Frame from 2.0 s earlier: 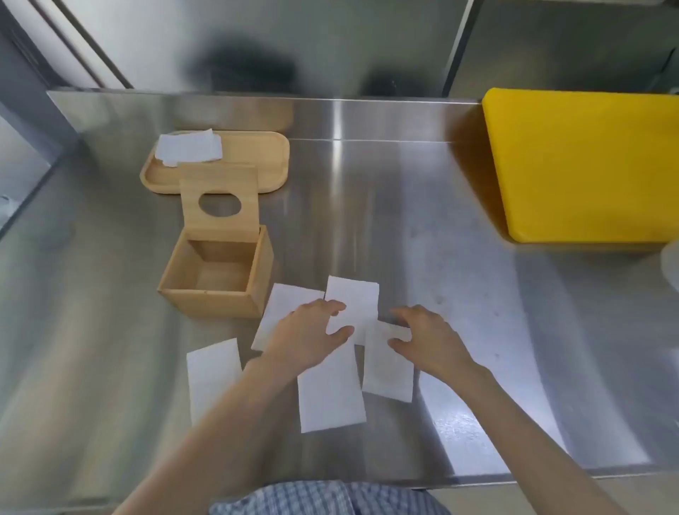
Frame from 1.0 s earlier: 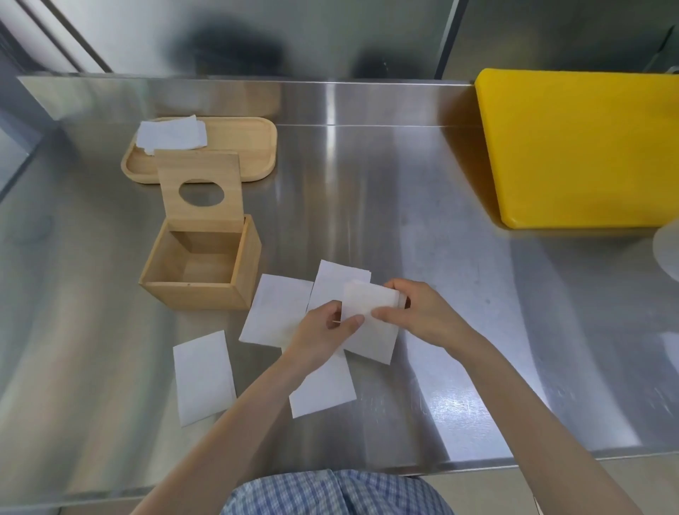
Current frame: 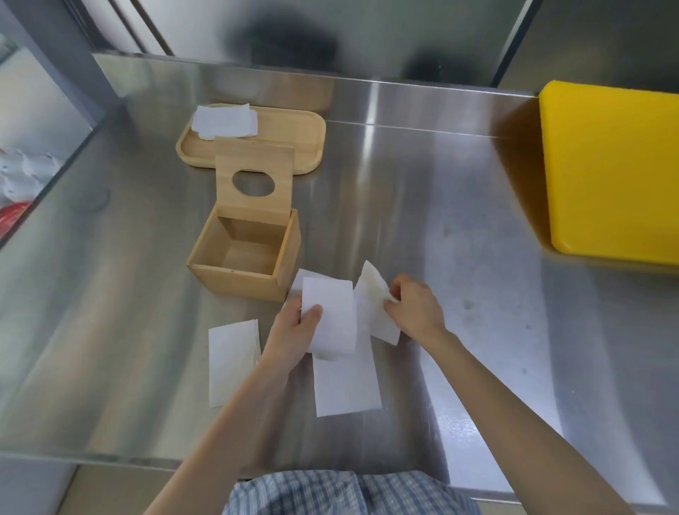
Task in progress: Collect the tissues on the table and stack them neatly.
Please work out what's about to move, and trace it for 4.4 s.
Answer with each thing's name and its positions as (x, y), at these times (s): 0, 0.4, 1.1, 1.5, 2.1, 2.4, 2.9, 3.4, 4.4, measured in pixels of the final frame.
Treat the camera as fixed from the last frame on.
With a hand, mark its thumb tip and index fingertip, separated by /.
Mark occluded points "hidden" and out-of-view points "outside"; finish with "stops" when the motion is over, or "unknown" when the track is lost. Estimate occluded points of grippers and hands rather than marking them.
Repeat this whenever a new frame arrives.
white tissue: (377, 304) (404, 296) (334, 333) (306, 341) (302, 344) (316, 345) hidden hidden hidden
white tissue: (347, 378) (347, 378) (347, 378) (347, 378) (362, 370) (393, 329) (324, 345) (261, 349) (224, 352)
white tissue: (300, 284) (300, 284) (300, 284) (300, 284) (300, 284) (300, 284) (300, 284) (300, 284) (269, 302)
left hand: (316, 305)/(324, 303) (319, 303)/(328, 313) (309, 303)/(330, 310) (293, 320)/(303, 316) (291, 322)/(301, 315) (301, 324)/(315, 317) (298, 321)/(311, 318) (247, 330)/(259, 331) (214, 332)/(230, 331)
right hand: (393, 298)/(394, 290) (415, 270)/(419, 269) (348, 300)/(354, 297) (349, 323)/(361, 304) (369, 341)/(374, 341) (401, 309)/(398, 301) (333, 325)/(334, 319) (323, 294)/(346, 274) (294, 302)/(290, 292)

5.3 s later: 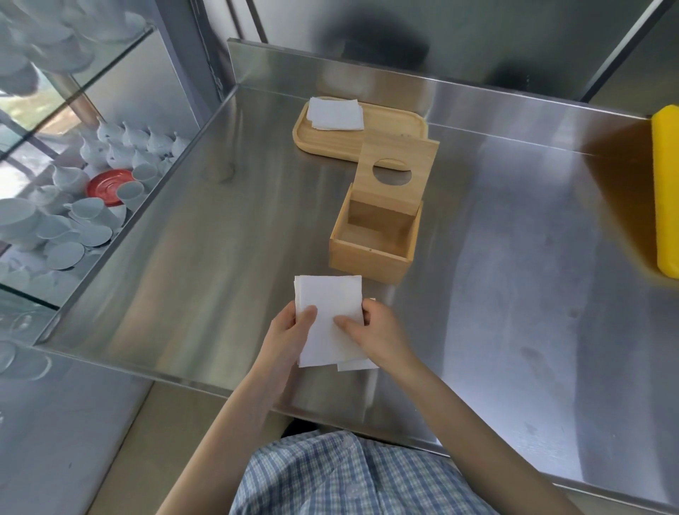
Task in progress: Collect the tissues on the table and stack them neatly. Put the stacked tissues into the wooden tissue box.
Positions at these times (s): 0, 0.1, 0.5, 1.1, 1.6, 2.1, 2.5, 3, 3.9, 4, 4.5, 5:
white tissue: (330, 320) (319, 319) (298, 318) (286, 310) hidden hidden hidden hidden hidden hidden hidden hidden
white tissue: (356, 364) (356, 364) (357, 335) (350, 316) (303, 294) (303, 296) (297, 276) (342, 260) (382, 224) (381, 226) (379, 241) (379, 243)
left hand: (311, 302)/(327, 302) (302, 304)/(317, 304) (282, 302)/(294, 299) (273, 296)/(286, 292) (281, 283)/(304, 283) (292, 287)/(304, 278) (292, 270)/(299, 258) (307, 239)/(311, 245) (359, 205)/(349, 207) (360, 209)/(349, 208) (353, 225)/(352, 227) (370, 231)/(357, 237)
right hand: (336, 310)/(339, 317) (343, 301)/(343, 316) (362, 324)/(379, 313) (362, 308)/(367, 299) (310, 290)/(316, 281) (305, 289)/(318, 279) (308, 294)/(325, 288) (369, 272)/(375, 257) (412, 209)/(405, 202) (410, 210)/(403, 206) (403, 226)/(394, 226) (396, 232)/(384, 236)

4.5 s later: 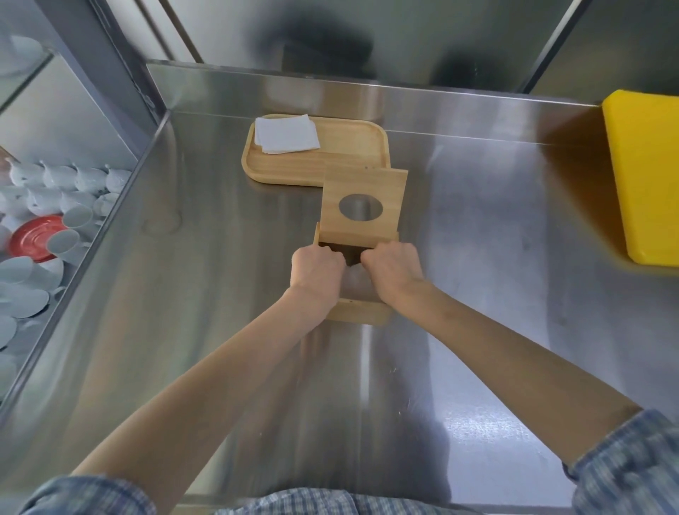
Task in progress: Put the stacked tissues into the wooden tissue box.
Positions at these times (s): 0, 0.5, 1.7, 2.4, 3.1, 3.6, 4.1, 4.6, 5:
stack of white tissues: (286, 134) (286, 134) (286, 134) (286, 134) (283, 130) (284, 123) (271, 75) (293, 106) (334, 210)
left hand: (326, 270)/(326, 271) (347, 275)/(332, 281) (278, 143)/(282, 131) (251, 105)/(251, 105) (275, 145)/(274, 129) (275, 130)/(275, 132) (260, 82)/(261, 83) (267, 94)/(289, 102) (307, 208)/(311, 215)
right hand: (381, 264)/(371, 262) (375, 273)/(361, 274) (349, 155)/(341, 135) (314, 116)/(315, 113) (299, 138)/(311, 137) (291, 136)/(293, 133) (279, 93)/(273, 80) (309, 131)/(304, 105) (347, 234)/(345, 208)

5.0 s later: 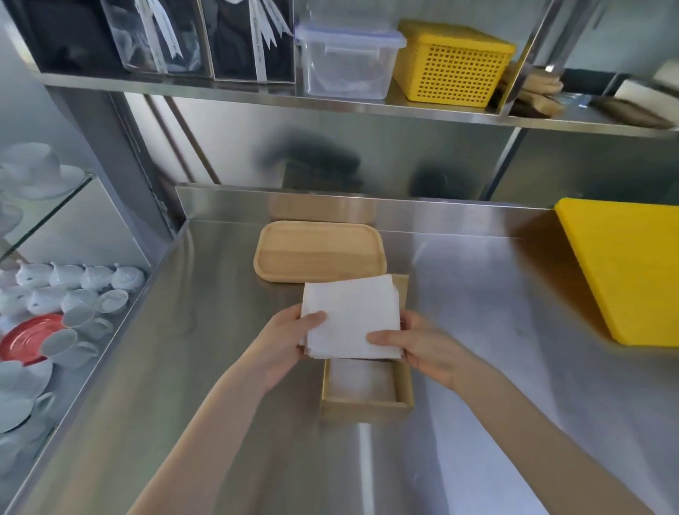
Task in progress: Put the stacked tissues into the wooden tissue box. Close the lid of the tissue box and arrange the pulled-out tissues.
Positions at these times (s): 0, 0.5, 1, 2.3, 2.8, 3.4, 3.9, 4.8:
stack of white tissues: (352, 317) (373, 359) (369, 369) (368, 375) (366, 374) (366, 374) (366, 374) hidden
wooden tissue box lid with oval hole: (401, 297) (401, 297) (401, 297) (401, 297) (401, 297) (369, 308) (370, 314) (368, 361)
left hand: (327, 315)/(331, 323) (341, 351)/(343, 354) (342, 355)/(336, 337) (348, 372)/(345, 366) (343, 296)/(338, 267) (349, 278)/(345, 265) (347, 291)/(342, 281) (338, 398)/(346, 377)
right hand: (364, 337)/(359, 312) (396, 359)/(402, 348) (395, 366)/(396, 339) (388, 373)/(373, 367) (405, 294)/(408, 267) (397, 284)/(393, 271) (400, 298)/(397, 285) (407, 399)/(392, 374)

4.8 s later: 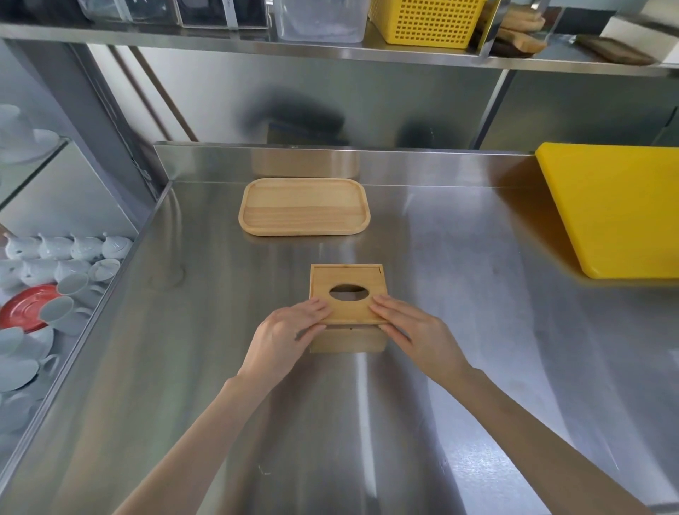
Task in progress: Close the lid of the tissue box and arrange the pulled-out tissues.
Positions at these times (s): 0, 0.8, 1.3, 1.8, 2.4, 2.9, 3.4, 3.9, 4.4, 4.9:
left hand: (320, 326)/(328, 309) (319, 330)/(328, 315) (331, 327)/(328, 299) (333, 326)/(326, 292) (332, 326)/(326, 292) (333, 326)/(328, 291) (335, 323)/(329, 287) (335, 323)/(330, 287) (341, 288)/(341, 287) (338, 282)/(339, 283)
right hand: (383, 322)/(371, 304) (381, 327)/(373, 308) (371, 309)/(366, 307) (352, 292)/(352, 299) (352, 301)/(348, 304) (353, 302)/(351, 305) (354, 302)/(353, 307) (374, 292)/(342, 296) (365, 284)/(343, 283) (359, 282)/(360, 281)

